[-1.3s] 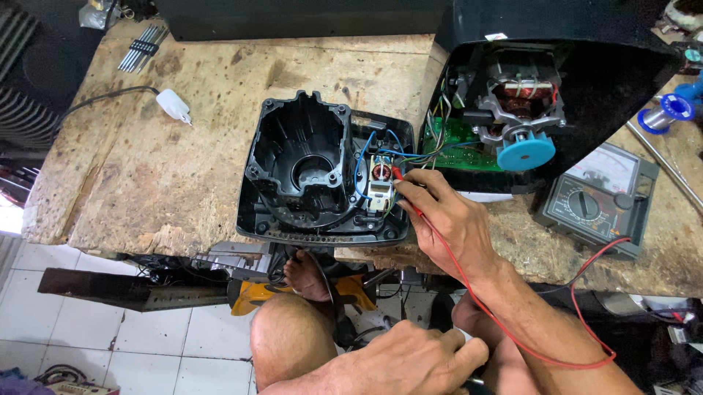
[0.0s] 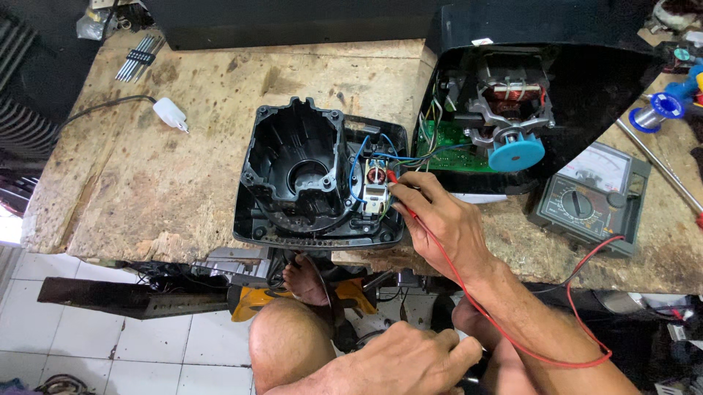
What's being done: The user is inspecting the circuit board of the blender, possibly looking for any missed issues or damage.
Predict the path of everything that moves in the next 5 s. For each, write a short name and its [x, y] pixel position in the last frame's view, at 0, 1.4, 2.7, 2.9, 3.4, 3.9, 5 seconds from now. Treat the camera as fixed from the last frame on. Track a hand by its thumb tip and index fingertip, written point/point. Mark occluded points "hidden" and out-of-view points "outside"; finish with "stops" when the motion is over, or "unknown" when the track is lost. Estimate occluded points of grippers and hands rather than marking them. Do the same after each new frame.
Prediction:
left hand: [462, 382]/[459, 358] [457, 387]/[457, 353] [453, 384]/[459, 345] stops

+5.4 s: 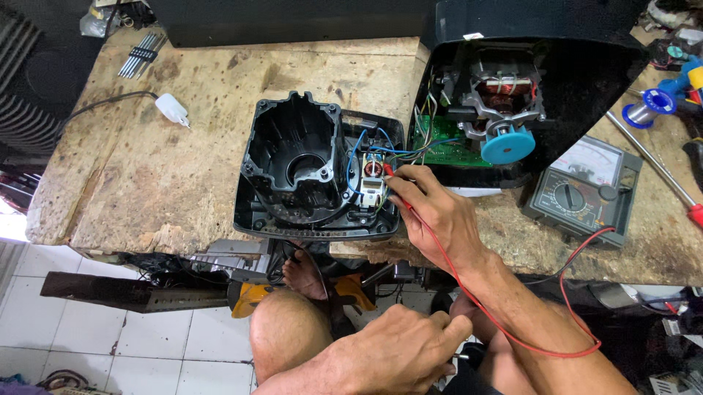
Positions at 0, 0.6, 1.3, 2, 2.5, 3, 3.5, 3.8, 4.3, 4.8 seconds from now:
red multimeter probe: [398, 187] [397, 186] [532, 209] [506, 308] [496, 299] [481, 308] [518, 232] [473, 217] [458, 196] [399, 134]
black power plug: [453, 360] [451, 357] [453, 332] [441, 316] [409, 295] [381, 302] hidden hidden hidden hidden
black multimeter probe: hidden hidden hidden [490, 313] [463, 303] [452, 313] hidden hidden hidden hidden
left hand: [453, 370]/[453, 334] [450, 368]/[451, 333] [457, 353]/[454, 317] [457, 341]/[453, 298] [423, 315]/[424, 275] [378, 326]/[382, 306] [180, 195]/[191, 206] [250, 142]/[252, 129] [251, 145]/[242, 120] [250, 151]/[236, 118]
right hand: [394, 197]/[388, 182] [393, 197]/[388, 181] [563, 217]/[534, 203] [504, 331]/[494, 312] [490, 319]/[478, 307] [474, 327]/[464, 307] [516, 246]/[489, 237] [468, 227]/[452, 216] [454, 201]/[437, 187] [400, 131]/[391, 129]

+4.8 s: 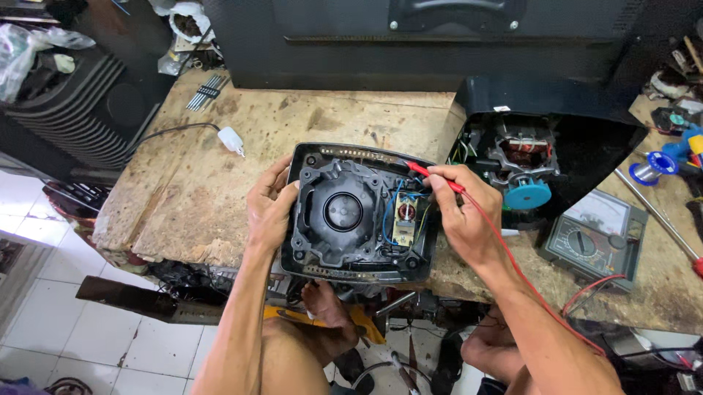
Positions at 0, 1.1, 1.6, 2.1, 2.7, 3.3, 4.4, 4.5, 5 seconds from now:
red multimeter probe: [434, 178] [418, 170] [398, 156] [385, 147] [345, 141] [403, 155] [418, 164] stops
right hand: [435, 176]/[427, 174] [419, 165]/[413, 168] [394, 153]/[387, 154] [381, 145]/[374, 146] [345, 141]/[339, 140] [403, 156]/[395, 155] [418, 165]/[411, 166] stops

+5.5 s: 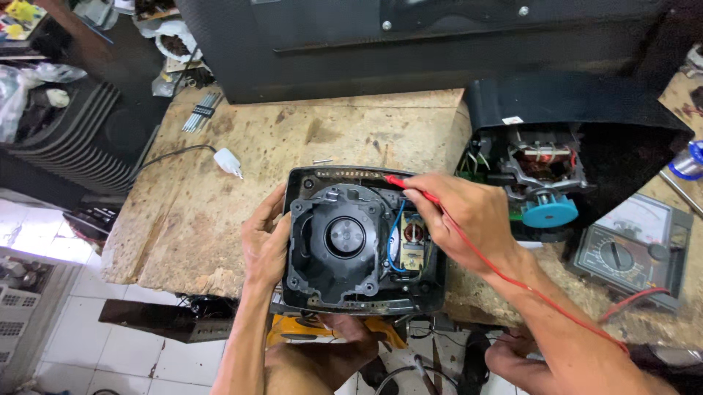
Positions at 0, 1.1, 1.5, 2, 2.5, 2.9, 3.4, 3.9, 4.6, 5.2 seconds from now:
red multimeter probe: [411, 190] [419, 191] [398, 181] [396, 182] [388, 184] [402, 177] [394, 229] [395, 237] [395, 237] [394, 242]
left hand: [296, 212]/[284, 184] [295, 212]/[284, 185] [293, 211]/[282, 186] [293, 212]/[283, 186] [294, 212]/[284, 187] [294, 212]/[284, 187] [291, 206]/[286, 182] [347, 172]/[356, 170] [347, 164]/[341, 167] [342, 175]/[331, 174]
right hand: [411, 191]/[405, 190] [416, 190]/[411, 192] [395, 182]/[389, 183] [390, 183]/[384, 183] [384, 182]/[377, 183] [404, 203]/[387, 196] [397, 270]/[387, 249] [409, 275]/[384, 258] [406, 272]/[387, 258] [408, 275]/[389, 263]

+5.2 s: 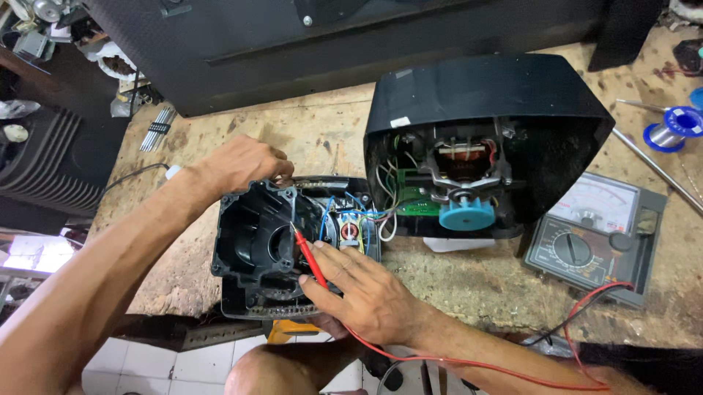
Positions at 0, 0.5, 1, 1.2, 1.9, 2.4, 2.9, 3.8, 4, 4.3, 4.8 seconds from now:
red multimeter probe: [310, 259] [312, 261] [321, 305] [318, 253] [267, 217] [242, 221] [257, 217] [242, 224] [233, 224] [240, 224] [235, 228]
black plastic blender base: [297, 248] [300, 252] [286, 261] [298, 260] [279, 272] [276, 275] [269, 280] stops
left hand: [285, 183]/[275, 182] [229, 210]/[239, 181] [209, 210]/[212, 194] [205, 221]/[202, 196] [209, 254]/[183, 211] [207, 256]/[179, 214] [202, 259]/[172, 217] stops
right hand: [323, 293]/[306, 282] [325, 295]/[306, 283] [339, 336]/[317, 323] [339, 325]/[319, 287] [262, 222]/[252, 214] [248, 225]/[239, 222] [254, 216]/[251, 217] [240, 224]/[236, 224] [233, 226]/[231, 224] [235, 225]/[234, 223] [231, 232]/[230, 233]

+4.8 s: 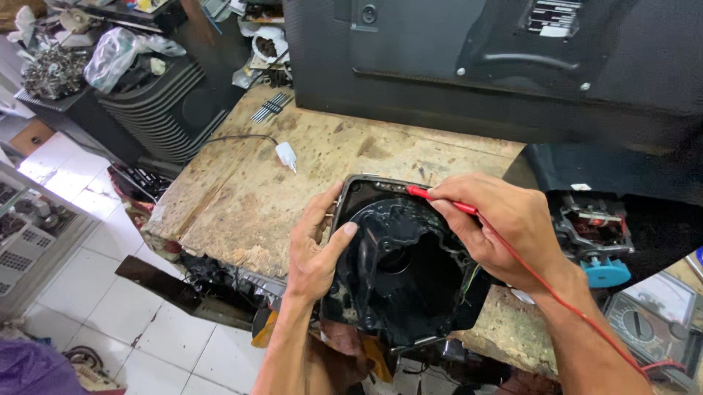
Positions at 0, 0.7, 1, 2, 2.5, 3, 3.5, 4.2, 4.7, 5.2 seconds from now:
red multimeter probe: [440, 199] [442, 199] [434, 201] [425, 194] [441, 196] [440, 199] [464, 200] [462, 202] [459, 204] [477, 209]
right hand: [437, 200]/[431, 201] [436, 208]/[430, 198] [431, 208]/[422, 199] [420, 202]/[414, 191] [434, 198]/[429, 195] [435, 203]/[428, 195] [457, 204]/[454, 199] [459, 206]/[452, 200] [457, 209]/[451, 203] [470, 210]/[465, 206]

